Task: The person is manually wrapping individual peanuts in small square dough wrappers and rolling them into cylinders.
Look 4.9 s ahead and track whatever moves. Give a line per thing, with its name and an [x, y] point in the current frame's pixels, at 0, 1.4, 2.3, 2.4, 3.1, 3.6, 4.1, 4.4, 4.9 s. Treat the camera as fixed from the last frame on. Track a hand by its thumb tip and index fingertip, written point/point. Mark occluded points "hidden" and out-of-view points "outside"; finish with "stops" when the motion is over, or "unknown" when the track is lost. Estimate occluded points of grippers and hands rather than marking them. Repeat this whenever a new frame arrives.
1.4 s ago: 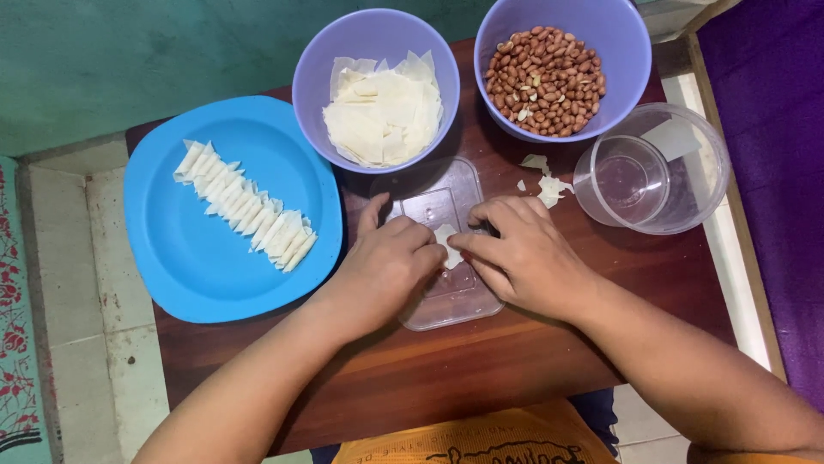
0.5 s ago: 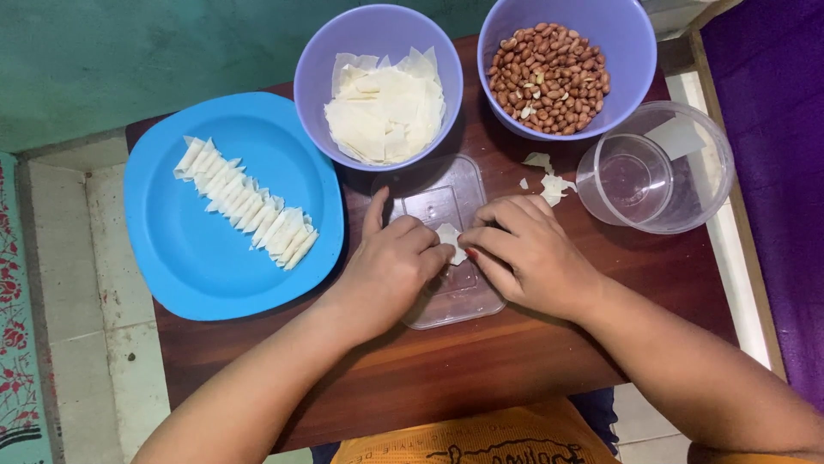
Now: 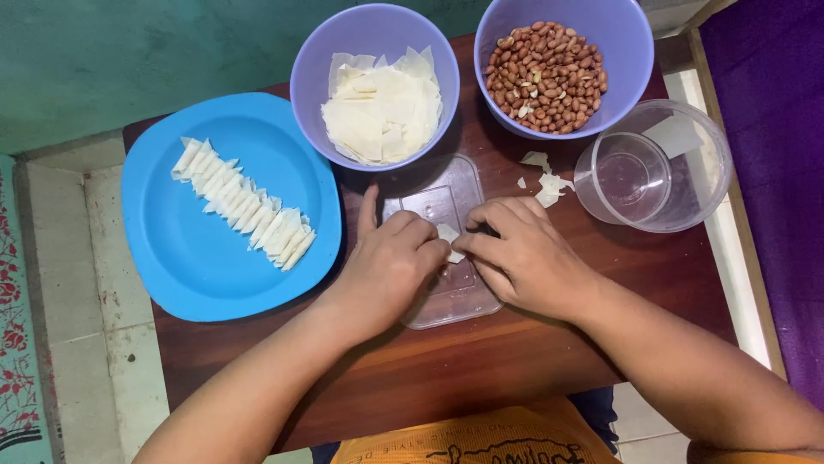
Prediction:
small square dough wrapper: [449, 241] [453, 243] [450, 240] [448, 239] [454, 236] [458, 242] [453, 246] [465, 262] [452, 242]
left hand: [441, 257]/[443, 252] [444, 254]/[447, 245] [438, 249]/[441, 241] [439, 247]/[442, 239] [443, 236]/[440, 228] [447, 246]/[448, 257] [451, 258]/[454, 278] [456, 256]/[471, 266] [453, 279]/[428, 229]
right hand: [476, 253]/[464, 248] [478, 245]/[467, 239] [462, 253]/[459, 243] [462, 254]/[461, 244] [468, 245]/[461, 233] [516, 296]/[516, 201] [440, 272]/[428, 207] [451, 284]/[447, 260] [438, 251]/[440, 237]

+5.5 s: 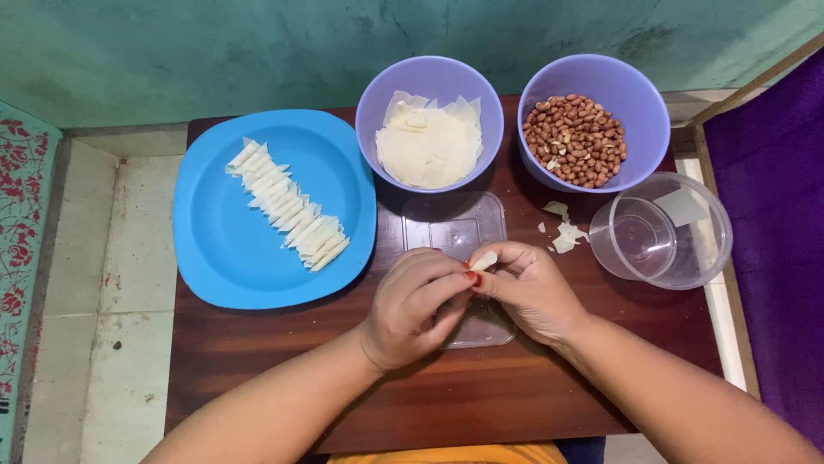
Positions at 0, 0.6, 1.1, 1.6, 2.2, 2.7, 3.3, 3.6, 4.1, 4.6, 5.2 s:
small square dough wrapper: [480, 264] [480, 264] [469, 264] [464, 266] [463, 269] [460, 271] [464, 274] [461, 276] [461, 272] [294, 205] [311, 224]
left hand: [471, 288]/[479, 276] [464, 279]/[474, 272] [455, 270]/[460, 258] [455, 269]/[455, 247] [456, 275]/[458, 250] [450, 275]/[457, 252] [451, 277]/[463, 255] [455, 282]/[463, 252] [450, 275]/[461, 249] [281, 218]/[288, 205] [301, 233]/[308, 226]
right hand: [463, 273]/[464, 267] [461, 274]/[463, 264] [486, 256]/[458, 252] [457, 278]/[449, 255] [458, 278]/[454, 267] [462, 290]/[459, 253] [462, 281]/[459, 249] [460, 281]/[454, 257] [460, 282]/[458, 248] [466, 278]/[468, 247] [462, 278]/[459, 258]

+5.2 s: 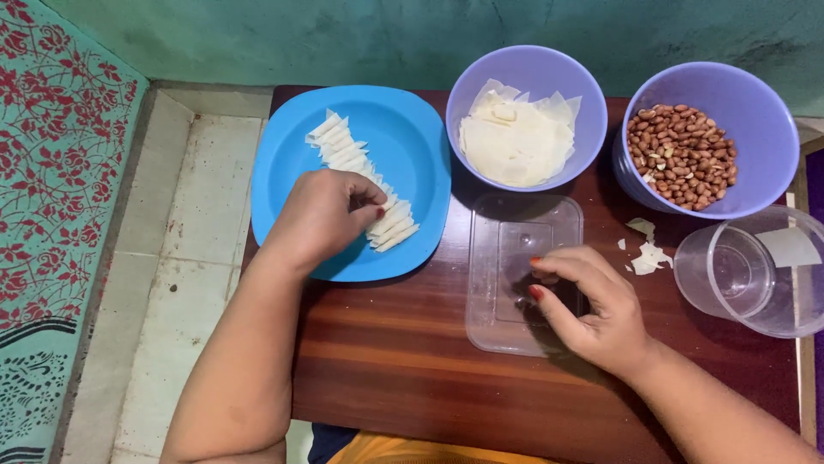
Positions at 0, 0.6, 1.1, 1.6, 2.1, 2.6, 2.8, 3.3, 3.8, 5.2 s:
small square dough wrapper: hidden hidden hidden hidden hidden hidden hidden hidden [517, 115] [537, 266]
left hand: [373, 211]/[379, 206] [375, 208]/[381, 206] [373, 208]/[380, 203] [373, 206]/[380, 203] [376, 201]/[382, 200] [460, 149]/[468, 146] [514, 121]/[497, 111] [518, 103]/[514, 103] [499, 103]/[513, 94] [522, 270]/[532, 244]
right hand: [535, 284]/[537, 263] [529, 286]/[524, 276] [529, 286]/[520, 282] [527, 289]/[520, 286] [529, 287]/[518, 283] [530, 287]/[518, 289] [529, 297]/[522, 294] [535, 292]/[525, 290] [531, 293]/[522, 289] [555, 273]/[556, 246]

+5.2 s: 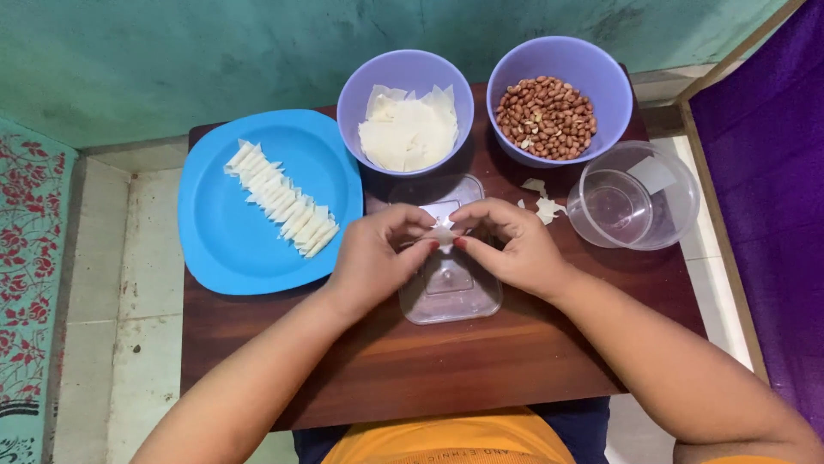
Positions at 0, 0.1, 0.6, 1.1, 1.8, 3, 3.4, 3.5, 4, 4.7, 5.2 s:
small square dough wrapper: [443, 237] [447, 236] [450, 262] [440, 248] [442, 247] stops
left hand: [432, 244]/[434, 219] [432, 252]/[444, 239] [438, 285]/[422, 288] [443, 291]/[429, 269] [447, 300]/[438, 267] [443, 299]/[440, 271] [443, 300]/[435, 268] [444, 300]/[435, 270] [442, 301]/[442, 268] stops
right hand: [459, 240]/[453, 216] [469, 236]/[451, 224] [455, 257]/[462, 249] [454, 241]/[450, 235] [455, 244]/[446, 233] [461, 242]/[448, 228] [502, 226]/[487, 207] [595, 193]/[582, 174] [671, 161]/[663, 154] [582, 98]/[564, 105] [567, 111]/[553, 116]

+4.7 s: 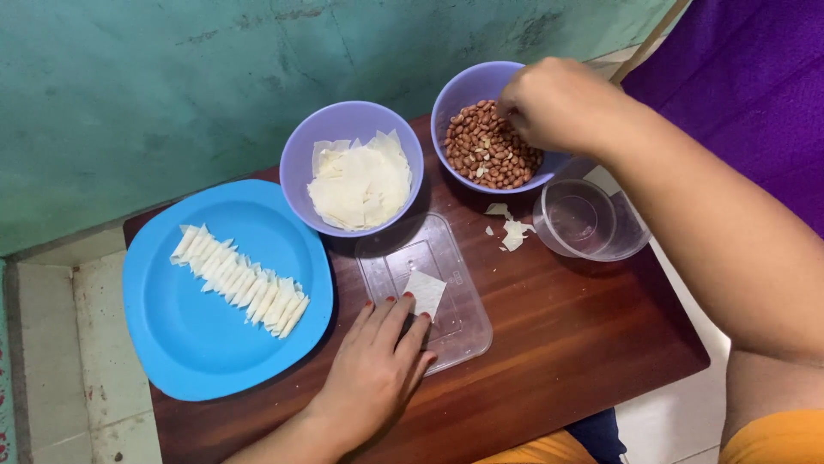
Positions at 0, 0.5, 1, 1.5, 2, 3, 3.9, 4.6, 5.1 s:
left hand: [434, 352]/[424, 318] [433, 352]/[425, 318] [433, 351]/[424, 316] [433, 352]/[422, 317] [433, 352]/[422, 317] [432, 352]/[421, 318] [427, 332]/[419, 307] [429, 319]/[426, 308] [430, 316]/[427, 307]
right hand: [524, 116]/[508, 124] [513, 129]/[500, 135] [525, 117]/[509, 115] [506, 117]/[490, 119] [493, 111]/[480, 105] [495, 108]/[500, 104] [439, 307]/[444, 302] stops

